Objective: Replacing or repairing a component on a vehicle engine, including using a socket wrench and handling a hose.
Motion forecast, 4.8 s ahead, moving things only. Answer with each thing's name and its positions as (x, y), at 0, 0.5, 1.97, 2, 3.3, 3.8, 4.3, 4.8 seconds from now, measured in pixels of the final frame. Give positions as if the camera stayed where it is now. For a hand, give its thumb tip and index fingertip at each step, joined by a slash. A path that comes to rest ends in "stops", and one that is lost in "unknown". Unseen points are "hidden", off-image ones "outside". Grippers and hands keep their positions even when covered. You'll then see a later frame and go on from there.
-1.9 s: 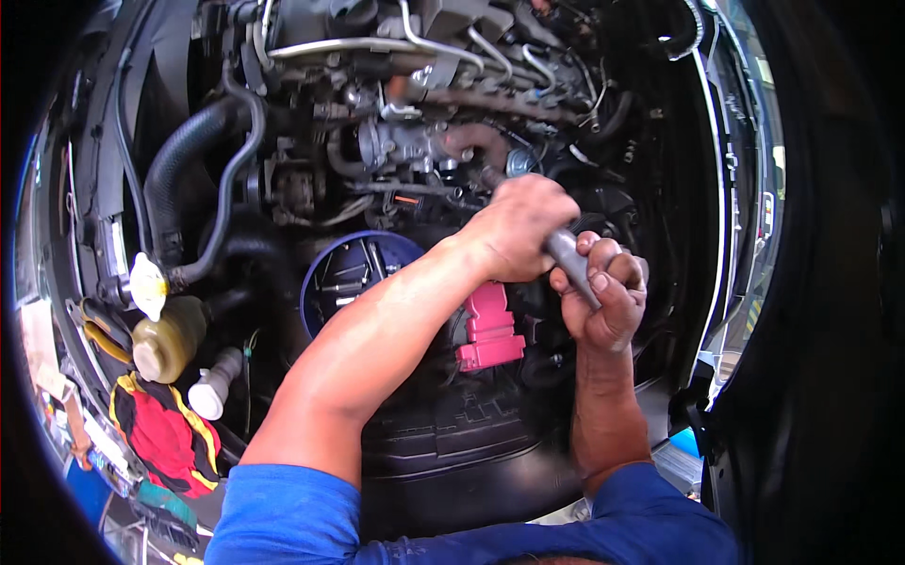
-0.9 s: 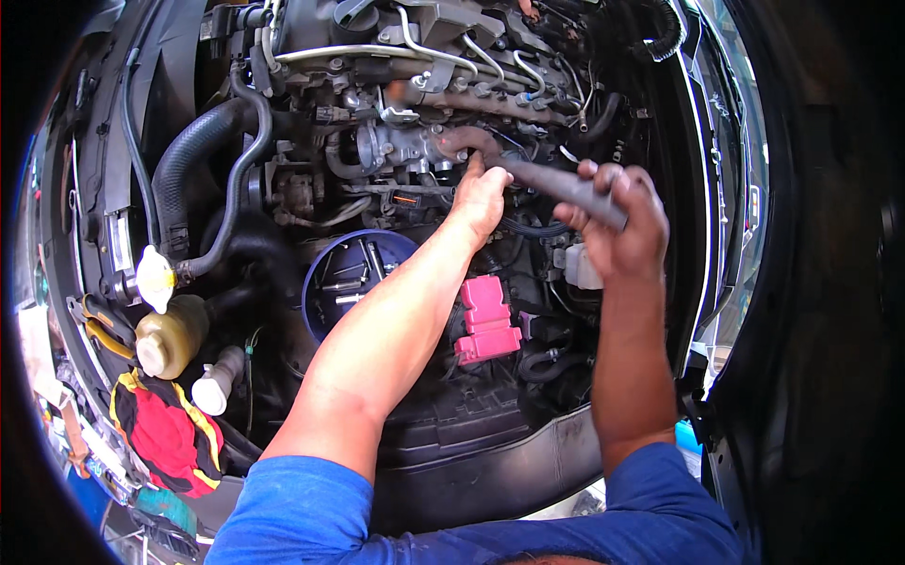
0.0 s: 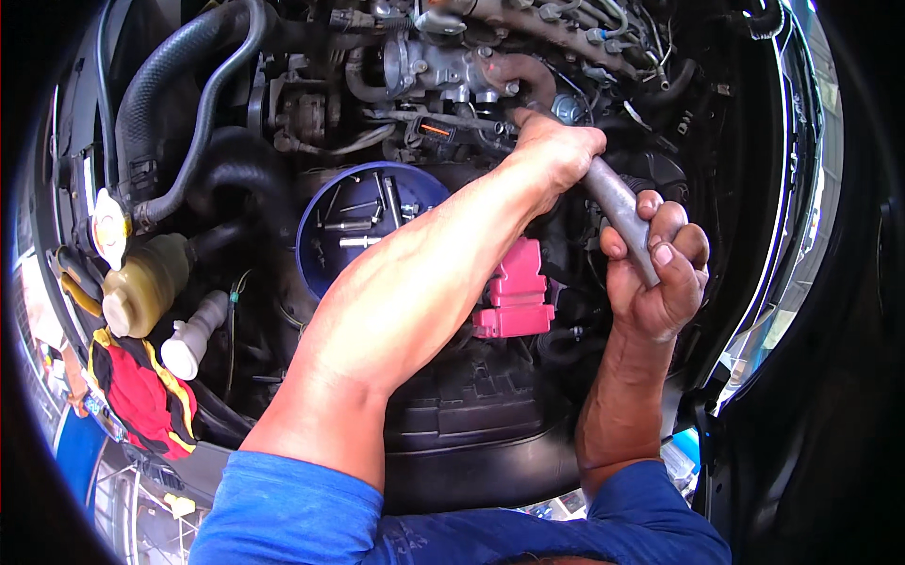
metal pipe with flattened end: (618, 209) (638, 135) (621, 194) (620, 194) (597, 296) (601, 297) (469, 285) (459, 305)
ratchet wrench with dark grip: hidden hidden hidden hidden (687, 319) (675, 352) (627, 415) (585, 428)
left hand: (593, 142)/(539, 127) (564, 100)/(525, 99) (595, 124)/(578, 130) (594, 125)/(581, 133) (647, 398)/(698, 370) (607, 433)/(627, 408) (586, 393)/(640, 362) (530, 398)/(573, 365)
right hand: (658, 252)/(669, 277) (725, 149)/(719, 139) (682, 249)/(692, 274) (681, 252)/(690, 276) (736, 323)/(690, 288) (717, 338)/(689, 273) (659, 411)/(611, 354) (601, 408)/(553, 384)

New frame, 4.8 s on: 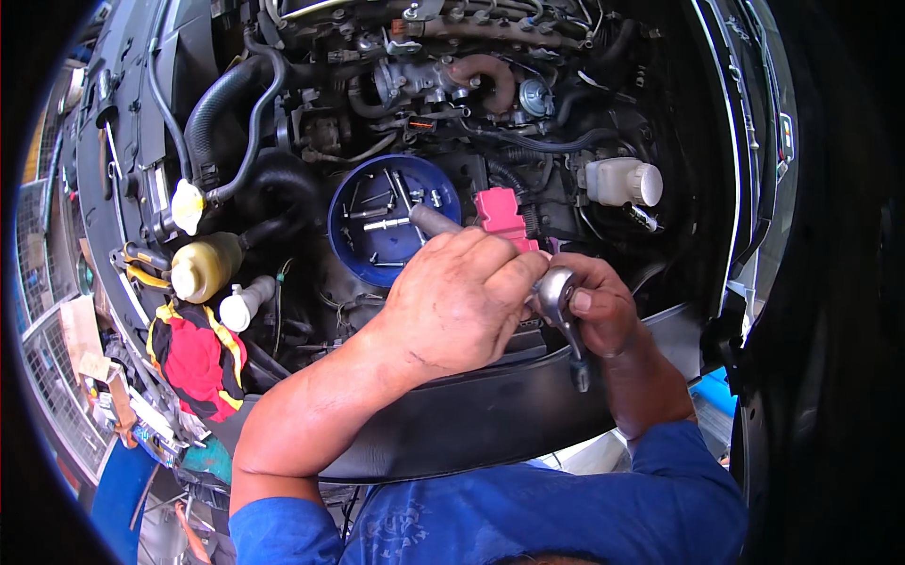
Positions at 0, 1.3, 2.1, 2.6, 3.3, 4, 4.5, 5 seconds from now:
metal pipe with flattened end: (441, 227) (490, 288) hidden hidden (445, 276) (435, 267) (437, 259) (427, 236)
ratchet wrench with dark grip: (568, 325) (556, 315) (549, 304) (546, 325) (546, 329) (518, 118) (516, 109) (524, 100)
chrome socket extension bar: (392, 223) hidden hidden hidden (508, 199) (501, 73) (499, 71) hidden
left hand: (513, 301)/(537, 260) (401, 229)/(405, 217) (486, 294)/(484, 245) (466, 314)/(461, 285) (438, 297)/(449, 258) (425, 278)/(430, 243) (427, 270)/(427, 237) (424, 253)/(416, 216)
right hand: (576, 300)/(533, 289) (554, 283)/(548, 244) (546, 259)/(541, 220) (527, 268)/(505, 228) (560, 273)/(542, 252) (544, 59)/(526, 70) (524, 52)/(511, 58) (529, 50)/(547, 32)

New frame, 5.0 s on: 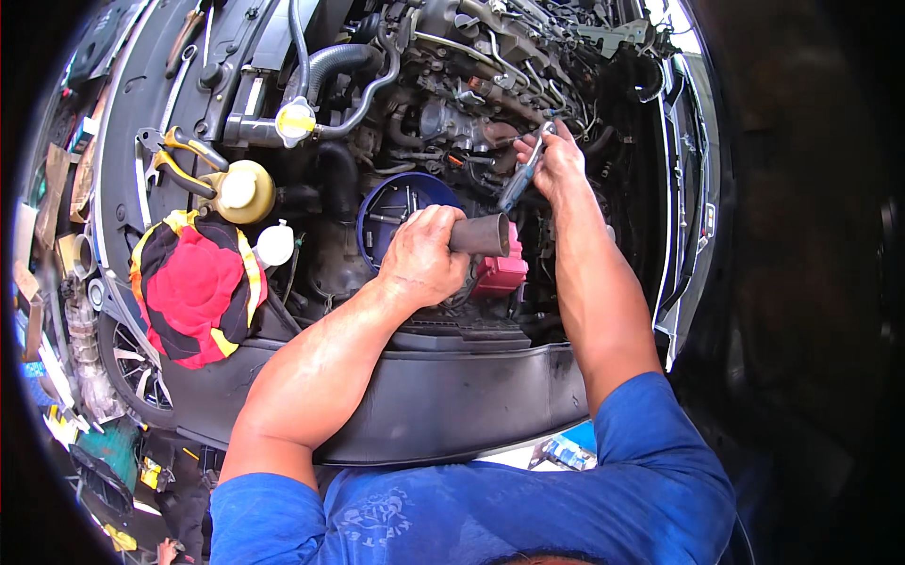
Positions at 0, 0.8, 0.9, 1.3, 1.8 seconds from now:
metal pipe with flattened end: (464, 234) (430, 254) (432, 251) (454, 245) (435, 195)
ratchet wrench with dark grip: (527, 167) (512, 146) (509, 145) (525, 153) (527, 139)
left hand: (457, 248)/(460, 217) (453, 265)/(426, 216) (455, 264)/(430, 218) (447, 275)/(446, 224) (462, 225)/(433, 199)
right hand: (546, 132)/(557, 123) (535, 123)/(534, 113) (535, 120)/(534, 111) (536, 117)/(528, 119) (537, 115)/(530, 119)

